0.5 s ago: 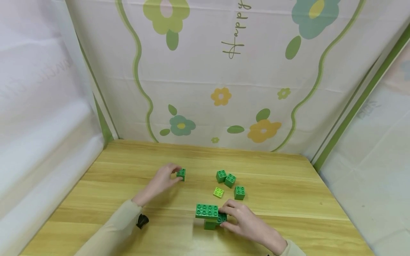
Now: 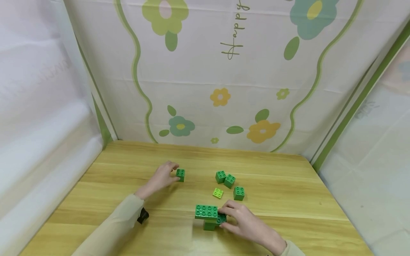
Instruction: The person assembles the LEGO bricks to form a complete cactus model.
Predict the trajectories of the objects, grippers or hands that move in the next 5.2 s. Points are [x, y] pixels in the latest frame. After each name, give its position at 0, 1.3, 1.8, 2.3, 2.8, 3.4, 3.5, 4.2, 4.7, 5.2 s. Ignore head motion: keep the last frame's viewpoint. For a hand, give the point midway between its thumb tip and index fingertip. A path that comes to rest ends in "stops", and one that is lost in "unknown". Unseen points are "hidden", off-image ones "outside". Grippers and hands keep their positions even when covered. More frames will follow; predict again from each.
green 2x2 LEGO brick: [180, 175] [180, 175] [181, 176] [181, 180] [184, 180] [189, 186] [189, 187] [192, 195] [195, 202] [195, 205]
left hand: [178, 175] [178, 175] [178, 177] [179, 180] [181, 180] [186, 187] [187, 188] [190, 196] [193, 202] [193, 205]

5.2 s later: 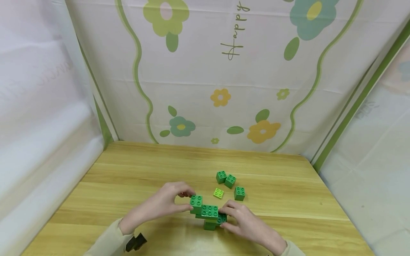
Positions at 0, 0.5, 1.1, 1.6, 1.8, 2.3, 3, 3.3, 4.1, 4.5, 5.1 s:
green LEGO cactus assembly: [210, 216] [210, 216] [210, 216] [209, 215] [209, 215] [210, 215] [210, 215] [209, 215] [209, 215] [210, 214] [202, 211]
left hand: [194, 205] [194, 207] [194, 207] [194, 208] [194, 208] [194, 210] [197, 207] [198, 211] [206, 218] [209, 218] [201, 215]

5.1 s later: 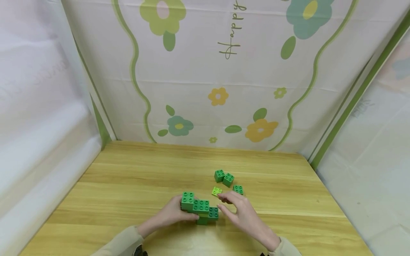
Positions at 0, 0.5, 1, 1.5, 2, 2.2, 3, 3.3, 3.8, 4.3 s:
lime green 2x2 LEGO plate: [217, 191] [217, 191] [216, 191] [216, 194] [216, 196] [216, 196] [218, 198] [219, 199] [219, 203] [218, 207]
right hand: [216, 203] [218, 196] [216, 191] [216, 195] [215, 199] [216, 199] [218, 201] [219, 202] [218, 206] [217, 210]

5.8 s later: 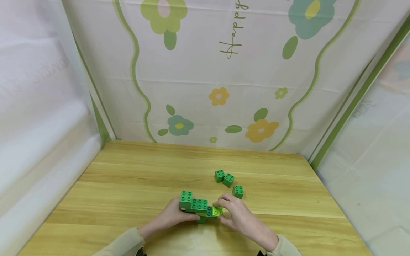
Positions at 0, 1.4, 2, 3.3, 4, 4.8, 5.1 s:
right hand: [215, 215] [215, 215] [217, 212] [236, 192] [239, 193] [238, 196] [237, 196]

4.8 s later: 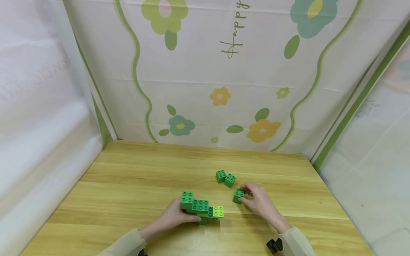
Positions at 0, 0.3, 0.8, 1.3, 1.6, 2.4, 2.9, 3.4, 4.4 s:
green 2x2 LEGO brick: [238, 196] [237, 196] [234, 196] [232, 197] [231, 198] [229, 201] [227, 202] [225, 204] [224, 207]
right hand: [239, 197] [238, 196] [236, 198] [233, 199] [232, 200] [230, 202] [228, 203] [225, 206] [224, 210]

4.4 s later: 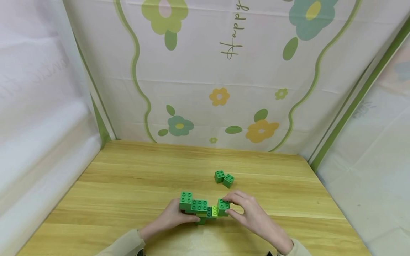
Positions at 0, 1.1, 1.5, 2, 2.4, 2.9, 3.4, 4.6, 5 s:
right hand: [223, 210] [223, 209] [223, 209] [227, 201] [232, 191] [234, 185] [233, 182] stops

